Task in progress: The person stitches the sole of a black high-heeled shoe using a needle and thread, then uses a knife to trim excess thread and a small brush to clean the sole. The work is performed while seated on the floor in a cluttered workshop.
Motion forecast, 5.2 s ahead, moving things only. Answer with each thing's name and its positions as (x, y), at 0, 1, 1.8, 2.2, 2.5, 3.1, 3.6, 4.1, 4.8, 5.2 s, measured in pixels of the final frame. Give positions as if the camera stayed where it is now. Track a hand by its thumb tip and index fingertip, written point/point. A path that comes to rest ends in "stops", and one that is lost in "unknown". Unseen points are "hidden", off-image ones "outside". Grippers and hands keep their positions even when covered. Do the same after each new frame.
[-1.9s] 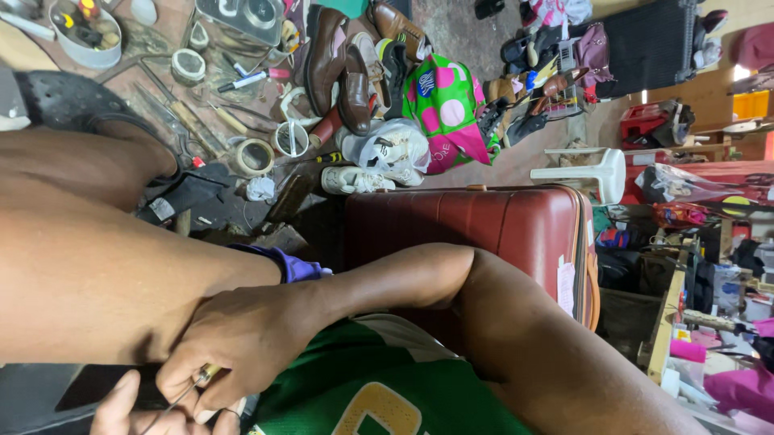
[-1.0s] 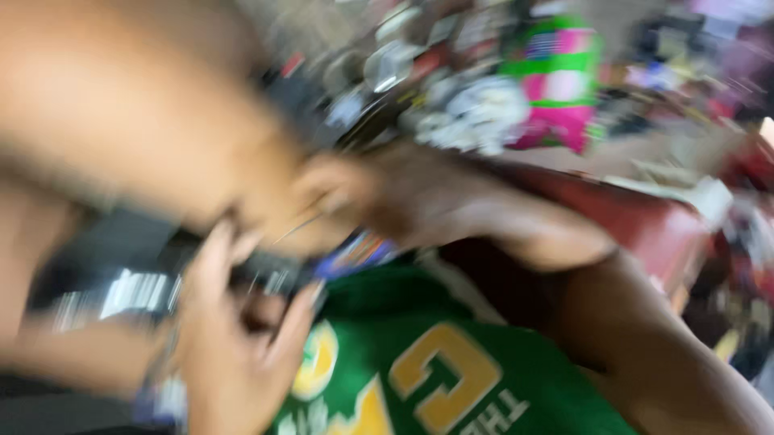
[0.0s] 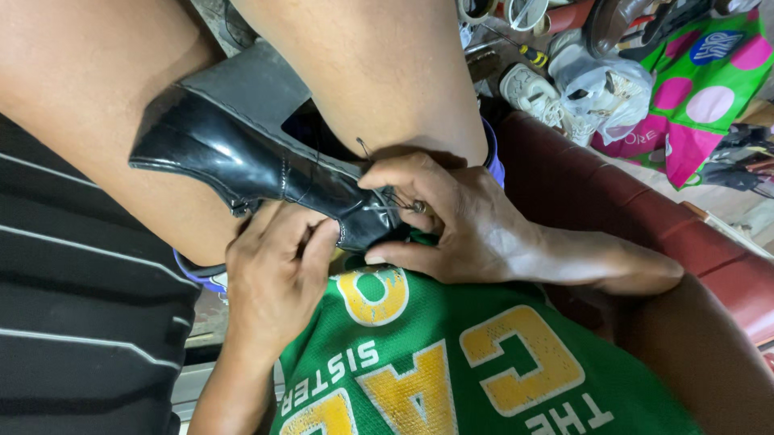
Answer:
black high-heeled shoe: (266, 155) (262, 152) (258, 144) (252, 153) (260, 168) (258, 159) (260, 152) (257, 153) (264, 164) (254, 168)
wooden-handled stitching awl: (417, 207) hidden (441, 185) (391, 194) (365, 214) (539, 64) (392, 220) (388, 213) hidden hidden
black thread: (317, 163) (307, 176) (293, 186) (311, 179) (324, 193) (412, 189) (360, 177) (303, 165) (312, 187) (295, 198)
left hand: (330, 224)/(321, 223) (336, 222)/(314, 226) (312, 217)/(292, 240) (339, 225)/(330, 219) (338, 245)/(313, 272) (354, 227)/(338, 224) (334, 219)/(341, 205) (336, 217)/(342, 210) (371, 241)/(344, 214) (370, 229)/(350, 212)
right hand: (374, 260)/(368, 175) (443, 200)/(409, 142) (410, 199)/(421, 190) (367, 209)/(381, 202) (372, 223)/(375, 217) (531, 106)/(498, 107) (440, 224)/(399, 206) (441, 231)/(397, 201) (424, 217)/(400, 204) (404, 226)/(385, 204)

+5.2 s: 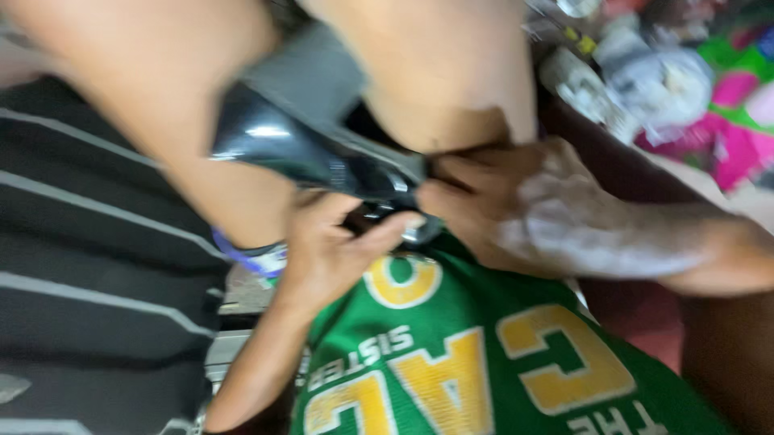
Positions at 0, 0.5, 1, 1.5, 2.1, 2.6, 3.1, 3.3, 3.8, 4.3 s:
black high-heeled shoe: (321, 143) (347, 175) (359, 200) (359, 200) (359, 200) (349, 175) (313, 162) (311, 154) (312, 159) (317, 151)
wooden-handled stitching awl: hidden (456, 199) (511, 189) (506, 195) (504, 193) (467, 230) (434, 226) (435, 221) (462, 211) (516, 197)
black thread: (345, 181) (323, 191) (302, 201) (279, 218) (284, 212) (276, 225) (251, 201) (251, 196) (253, 204) (253, 195)
left hand: (418, 218)/(401, 199) (393, 235)/(375, 227) (230, 265)/(246, 269) (350, 268)/(359, 245) (313, 283)/(314, 274) (354, 227)/(359, 222) (367, 233)/(363, 227) (369, 230)/(361, 231) (368, 234)/(369, 227) (369, 265)/(327, 245)
right hand: (452, 219)/(435, 196) (464, 211)/(456, 187) (489, 202)/(471, 185) (481, 211)/(471, 189) (479, 215)/(462, 194) (468, 236)/(461, 224) (460, 234)/(445, 222) (461, 233)/(454, 219) (442, 231)/(494, 202) (472, 215)/(542, 190)

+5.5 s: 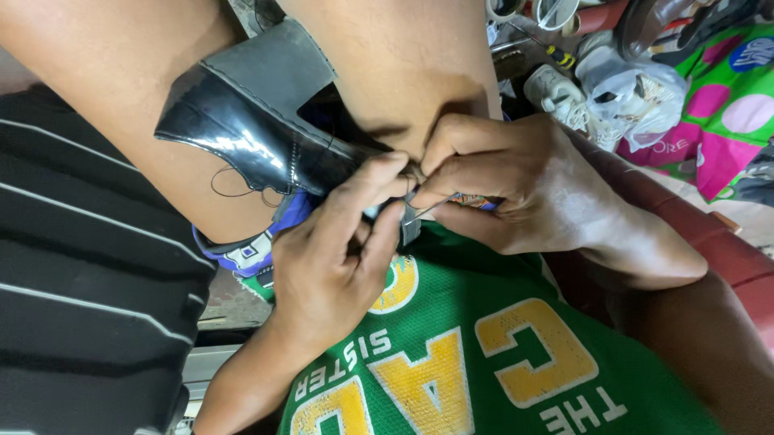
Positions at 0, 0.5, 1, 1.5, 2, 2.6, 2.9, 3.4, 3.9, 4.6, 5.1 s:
black high-heeled shoe: (278, 130) (281, 137) (282, 133) (282, 135) (280, 149) (298, 150) (297, 153) (289, 158) (274, 151) (264, 141) (259, 137)
wooden-handled stitching awl: (457, 197) (441, 185) (432, 178) (454, 172) (452, 202) (441, 168) (431, 165) (436, 170) (414, 177) (407, 180) (406, 169)
black thread: (230, 184) (236, 189) (237, 187) (231, 187) (239, 192) (247, 197) (245, 200) (239, 204) (222, 199) (220, 196) (217, 191)
left hand: (395, 210)/(384, 164) (398, 214)/(395, 198) (385, 201)/(372, 194) (357, 231)/(353, 201) (393, 221)/(387, 183) (401, 241)/(423, 212) (384, 227)/(402, 203) (383, 218)/(381, 196) (358, 202)/(350, 197) (362, 195)/(347, 187) (356, 191)/(341, 184)
right hand: (427, 217)/(421, 202) (414, 198)/(385, 184) (399, 209)/(398, 197) (422, 177)/(429, 170) (418, 217)/(416, 198) (428, 192)/(414, 175) (424, 189)/(413, 184) (413, 200)/(420, 184) (389, 201)/(389, 185) (379, 205)/(377, 191) (384, 199)/(383, 187)

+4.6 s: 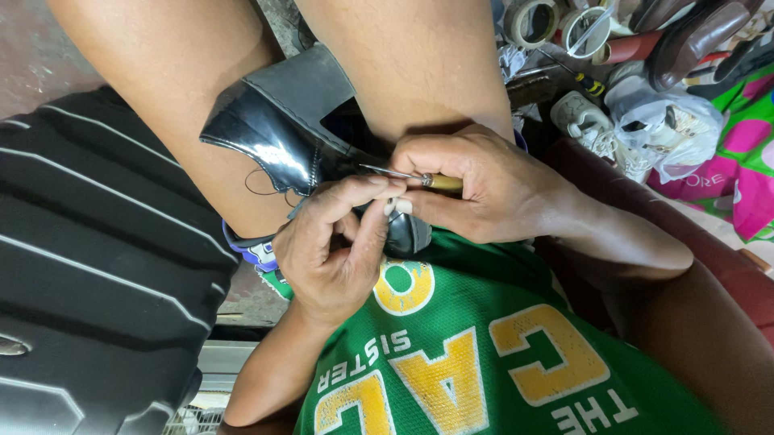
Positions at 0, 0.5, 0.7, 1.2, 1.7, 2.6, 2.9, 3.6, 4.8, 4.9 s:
wooden-handled stitching awl: (428, 181) (428, 172) (434, 166) (446, 152) (443, 173) (438, 205) (435, 206) (442, 201) stops
black thread: (260, 182) (258, 179) (261, 176) (268, 171) (271, 171) (275, 177) (275, 173) (275, 169) (267, 197) (259, 209)
left hand: (385, 193)/(372, 183) (380, 189)/(368, 180) (379, 188)/(364, 171) (379, 209)/(390, 179) (371, 222)/(398, 166) (365, 211)/(401, 167) (371, 214)/(403, 168) (379, 254)/(398, 226) (207, 245)/(209, 282) (206, 243)/(202, 270)
right hand: (400, 204)/(400, 190) (406, 199)/(406, 188) (403, 194)/(414, 183) (413, 154)/(425, 142) (470, 189)/(449, 164) (433, 219)/(422, 171) (433, 217)/(407, 150) (425, 212)/(400, 146) (400, 232)/(392, 158) (400, 233)/(392, 158)

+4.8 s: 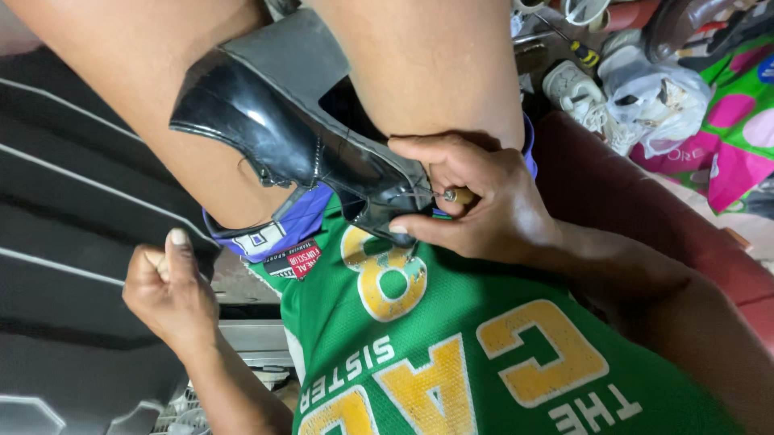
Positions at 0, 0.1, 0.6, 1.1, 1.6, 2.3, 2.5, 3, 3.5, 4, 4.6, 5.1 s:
black high-heeled shoe: (302, 130) (305, 134) (297, 127) (303, 121) (310, 117) (312, 116) (313, 113) (310, 118) (308, 122) (300, 124) stops
wooden-handled stitching awl: (450, 195) (450, 200) (447, 192) (451, 190) (456, 190) (466, 191) (486, 178) (473, 183) (484, 171) (487, 159) (485, 149) (477, 155)
black thread: (246, 179) (237, 192) (248, 191) (260, 188) (267, 179) (269, 177) (269, 174) (270, 180) (263, 179) (259, 180) (242, 176) (259, 159)
left hand: (177, 231)/(179, 273) (176, 231)/(172, 260) (361, 203)/(337, 213) (295, 218)/(295, 219) (393, 188)/(395, 164) (407, 208)/(389, 184) (408, 187)/(398, 183) (412, 197)/(394, 187) (337, 191)/(327, 187) (366, 204)/(349, 194) (268, 204)/(267, 206) (323, 222)/(310, 232)
right hand: (400, 229)/(397, 148) (400, 230)/(397, 148) (404, 230)/(400, 142) (405, 226)/(403, 143) (422, 220)/(414, 137) (453, 204)/(443, 128) (477, 202)/(464, 124) (467, 202)/(461, 174) (445, 172)/(443, 163) (444, 161)/(453, 148) (440, 149)/(451, 146) (438, 165)/(451, 155)

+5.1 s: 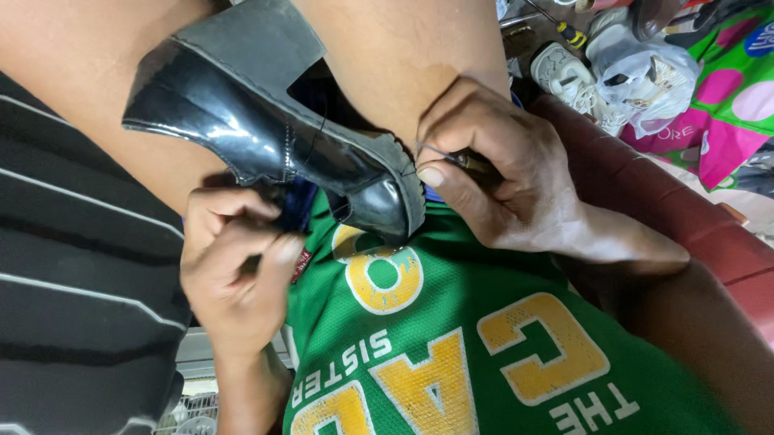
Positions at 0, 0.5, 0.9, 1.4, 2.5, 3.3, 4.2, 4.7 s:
black high-heeled shoe: (272, 124) (261, 124) (261, 137) (281, 143) (214, 24) (374, 36) outside outside
wooden-handled stitching awl: (462, 160) (458, 171) (428, 208) (429, 188) hidden hidden hidden hidden
black thread: (224, 181) (215, 201) (222, 213) (247, 209) hidden hidden hidden outside
left hand: (303, 239)/(290, 248) (336, 210)/(322, 206) (344, 219)/(333, 224) (354, 219)/(329, 245) (265, 82)/(267, 120) (396, 70)/(382, 83) (371, 75)/(349, 103) (372, 107)/(355, 93)
right hand: (420, 172)/(434, 161) (425, 185)/(432, 175) (393, 216)/(405, 210) (395, 202)/(409, 198) outside outside outside outside

